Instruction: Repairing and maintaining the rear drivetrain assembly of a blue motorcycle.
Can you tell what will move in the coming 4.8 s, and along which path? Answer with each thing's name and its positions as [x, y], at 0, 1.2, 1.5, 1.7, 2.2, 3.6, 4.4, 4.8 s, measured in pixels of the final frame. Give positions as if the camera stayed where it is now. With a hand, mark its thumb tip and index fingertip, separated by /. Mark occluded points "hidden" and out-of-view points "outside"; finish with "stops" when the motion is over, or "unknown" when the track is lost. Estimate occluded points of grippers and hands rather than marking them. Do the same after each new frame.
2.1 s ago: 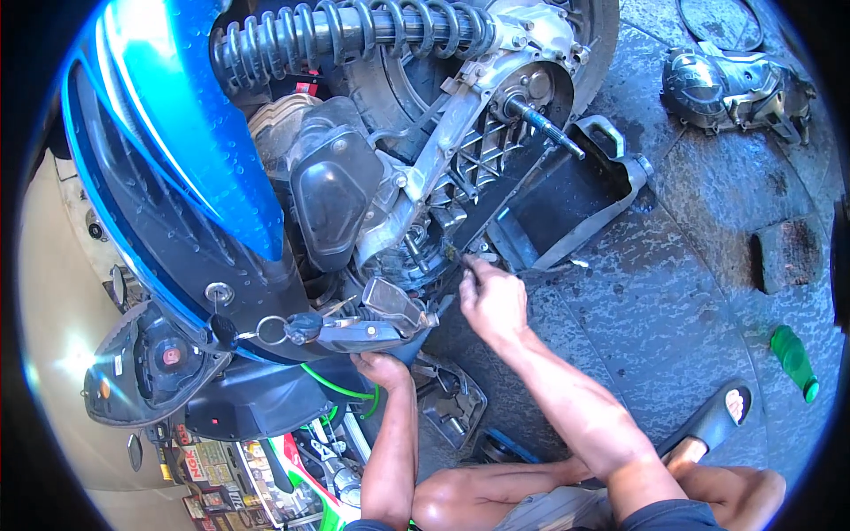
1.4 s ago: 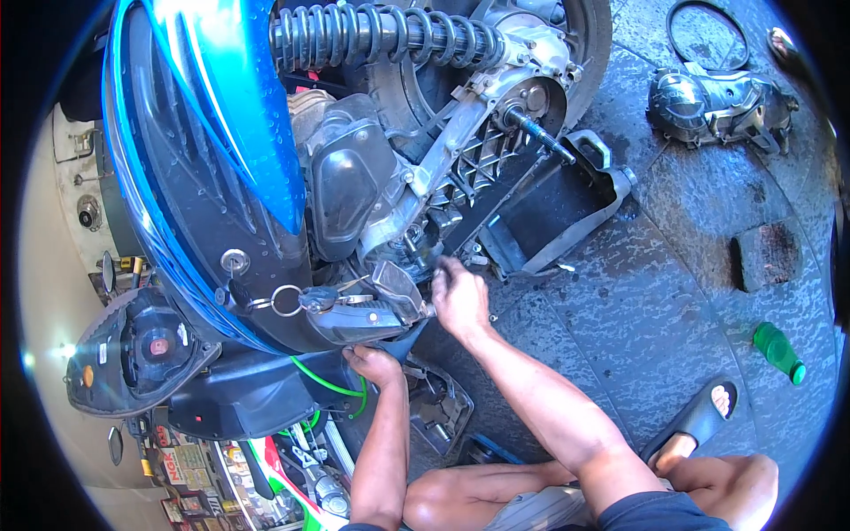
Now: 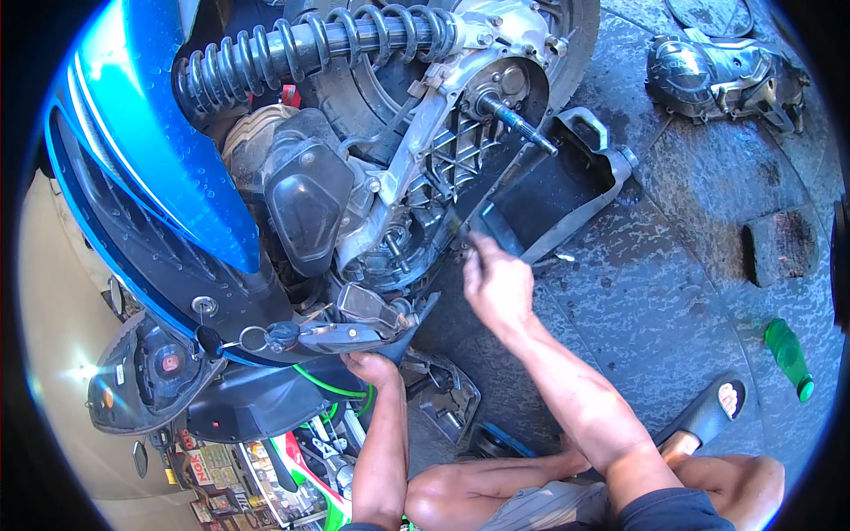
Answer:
small dark cleaning brush: [461, 231] [453, 230] [464, 214] [445, 245] hidden hidden hidden hidden
left hand: [346, 346]/[346, 336] [353, 344]/[350, 339] [353, 342]/[351, 337] [350, 343]/[348, 340] [359, 346]/[361, 338] [363, 335]/[365, 331] stops
right hand: [469, 260]/[469, 240] [462, 242]/[464, 227] [474, 224]/[474, 217] [468, 246]/[467, 235] [571, 179]/[576, 183] [440, 269]/[434, 254] [446, 263]/[433, 261] [448, 245]/[436, 242]

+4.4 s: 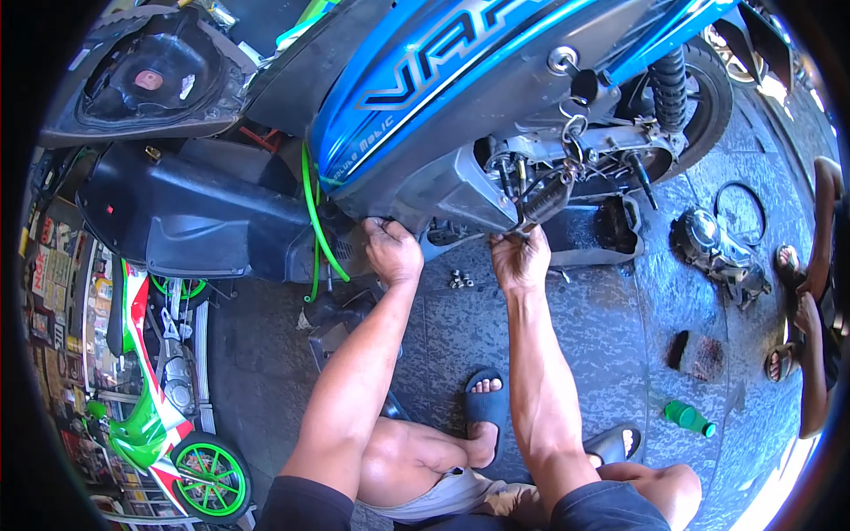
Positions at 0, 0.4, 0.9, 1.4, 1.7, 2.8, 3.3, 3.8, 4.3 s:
right hand: [537, 214]/[523, 205] [531, 205]/[522, 196] [525, 200]/[517, 195] [514, 196]/[508, 194] [514, 193]/[511, 192] [515, 198]/[502, 194] [518, 194]/[501, 194] [520, 183]/[503, 188] [513, 178]/[496, 180]

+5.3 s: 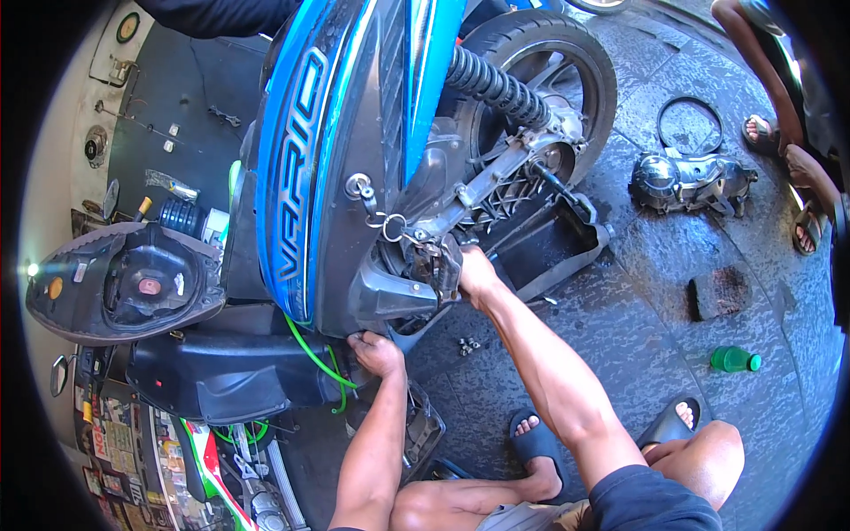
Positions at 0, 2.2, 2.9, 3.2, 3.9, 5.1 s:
small dark cleaning brush: hidden [487, 274] [532, 243] [543, 233] [569, 223] hidden
green plastic bottle: [732, 360] [732, 360] [732, 360] [732, 360] [732, 360] [725, 382]
left hand: [365, 331]/[363, 330] [361, 331]/[359, 330] [361, 331]/[361, 331] [365, 330]/[363, 331] [363, 329]/[361, 328] [374, 313]/[365, 314]
right hand: [440, 251]/[436, 264] [502, 269]/[507, 278] [538, 254]/[541, 258] [544, 248]/[547, 254] [573, 242]/[577, 243] [688, 367]/[685, 368]

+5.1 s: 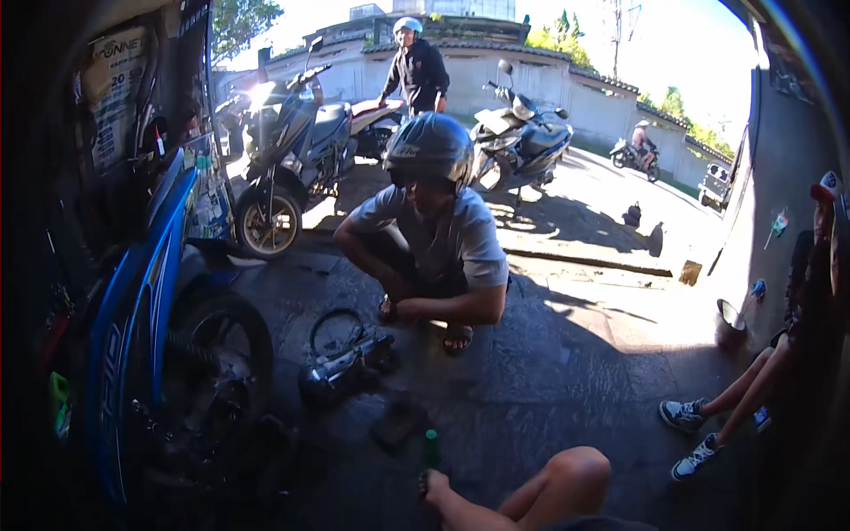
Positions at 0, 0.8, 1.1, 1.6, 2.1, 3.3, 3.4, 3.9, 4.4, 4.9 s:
green plastic bottle: [432, 454] [426, 447] [424, 444] [338, 446] [308, 458] [280, 466] [277, 460] [267, 462] [239, 455] [221, 426]
left hand: outside outside outside [305, 481]/[295, 473] [329, 452]/[311, 443] [278, 436]/[283, 441] [282, 432]/[293, 440] [262, 430]/[283, 442] [241, 433]/[266, 440] [226, 426]/[245, 430]
right hand: [419, 472]/[417, 473] [443, 441]/[419, 446] [435, 434]/[415, 439] [376, 435]/[359, 437] [368, 444]/[336, 441] [336, 468]/[307, 454] [341, 460]/[314, 445] [301, 470]/[307, 433] [259, 474]/[270, 441] [247, 461]/[256, 431]

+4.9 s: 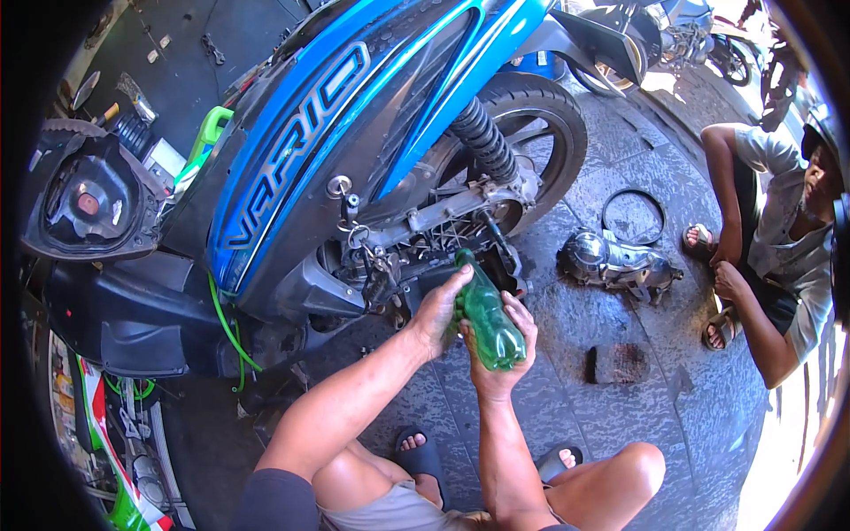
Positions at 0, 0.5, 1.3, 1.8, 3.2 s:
green plastic bottle: [487, 315] [490, 319] [471, 320] [481, 318] [504, 305]
left hand: [466, 264]/[485, 282] [451, 289]/[461, 311] [313, 324]/[301, 333] [309, 321]/[295, 329] [315, 331]/[300, 328]
right hand: [461, 326]/[505, 304] [470, 329]/[510, 305] [454, 332]/[487, 303] [465, 330]/[493, 307] [481, 316]/[520, 287]

